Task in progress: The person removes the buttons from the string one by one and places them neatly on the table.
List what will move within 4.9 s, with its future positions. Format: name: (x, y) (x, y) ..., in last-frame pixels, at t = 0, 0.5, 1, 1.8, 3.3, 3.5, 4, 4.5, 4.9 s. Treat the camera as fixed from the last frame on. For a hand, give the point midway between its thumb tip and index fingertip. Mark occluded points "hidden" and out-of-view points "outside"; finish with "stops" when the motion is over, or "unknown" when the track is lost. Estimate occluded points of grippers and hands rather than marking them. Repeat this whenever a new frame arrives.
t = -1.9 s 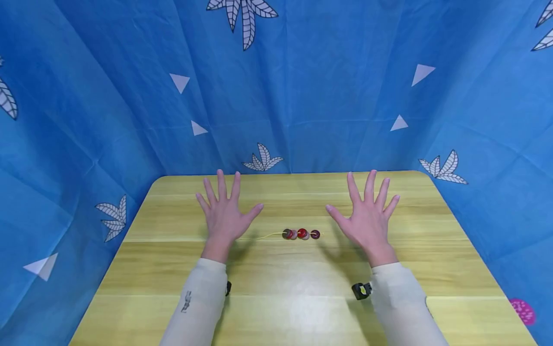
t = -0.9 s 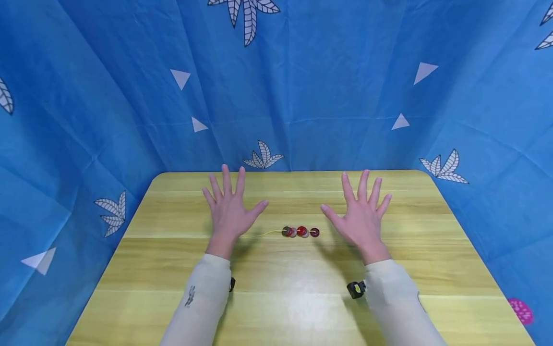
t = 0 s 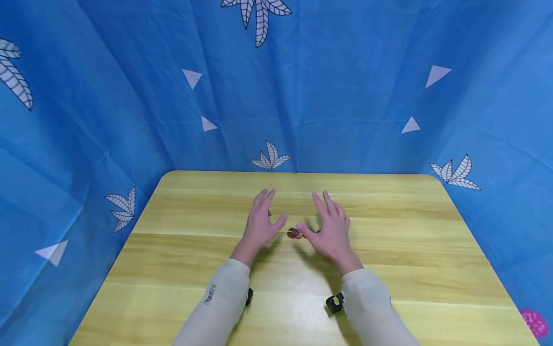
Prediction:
left hand: (282, 201) (284, 209) (287, 224) (288, 233) (289, 234) (289, 235) (293, 231) (298, 228) (297, 227)
right hand: (307, 208) (299, 216) (296, 227) (296, 232) (295, 234) (295, 233) (295, 231) (299, 228) (300, 229)

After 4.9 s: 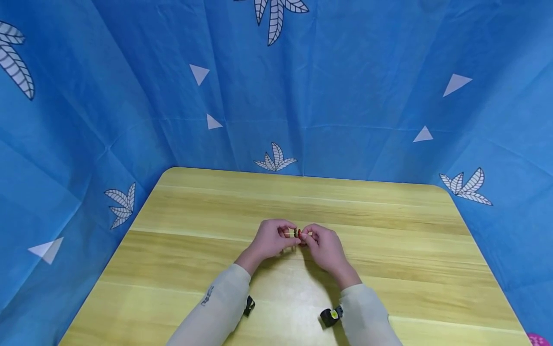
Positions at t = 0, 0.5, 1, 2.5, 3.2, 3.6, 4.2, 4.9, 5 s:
dark gray button: (296, 233) (292, 232) (286, 230) (258, 226) (247, 228) (245, 232) stops
left hand: (301, 233) (297, 232) (291, 231) (263, 227) (252, 230) (251, 233) (252, 234) (280, 228) (286, 229)

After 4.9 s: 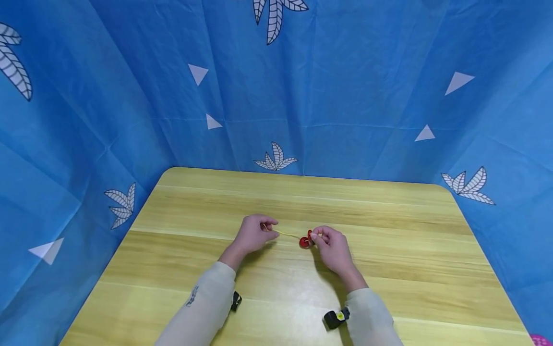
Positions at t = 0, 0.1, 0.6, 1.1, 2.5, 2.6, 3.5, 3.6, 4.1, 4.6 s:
red button: (309, 234) (310, 233) (309, 234) (309, 234) (308, 236) (308, 236) (295, 234) (292, 233) (282, 231) (272, 230)
left hand: (280, 228) (286, 229) (305, 233) (308, 236) (311, 236) (312, 237) (299, 234) (297, 233) (286, 232) (277, 232)

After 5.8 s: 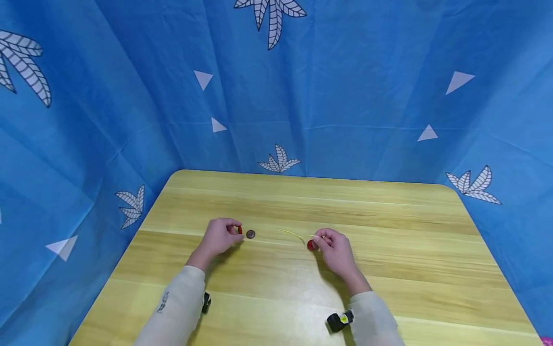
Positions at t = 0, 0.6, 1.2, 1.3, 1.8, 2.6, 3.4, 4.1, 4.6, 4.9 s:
left hand: (245, 230) (244, 233) (243, 232) (243, 232) (250, 227) (302, 228) (313, 234) (316, 230) (318, 227) (318, 226)

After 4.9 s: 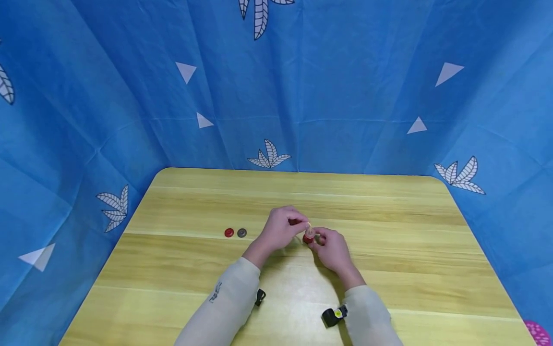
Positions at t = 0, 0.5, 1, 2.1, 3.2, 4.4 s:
translucent pinkish button: (309, 233) (306, 236) (307, 233) (301, 234) (299, 234) (281, 228)
left hand: (310, 223) (309, 223) (305, 220) (291, 227) (305, 234) (286, 228)

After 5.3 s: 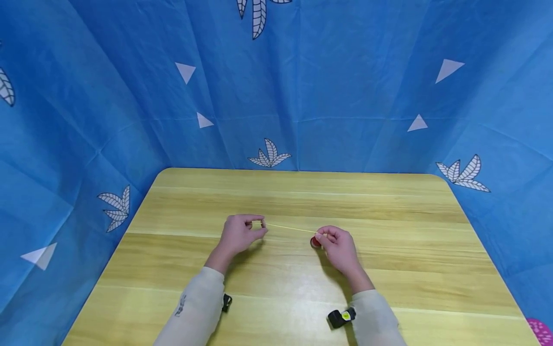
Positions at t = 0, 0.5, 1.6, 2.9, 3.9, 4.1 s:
translucent pinkish button: (263, 224) (255, 223) (234, 223) (215, 233) (216, 232) hidden
left hand: (269, 224) (261, 224) (240, 223) (221, 232) (222, 227) (229, 222)

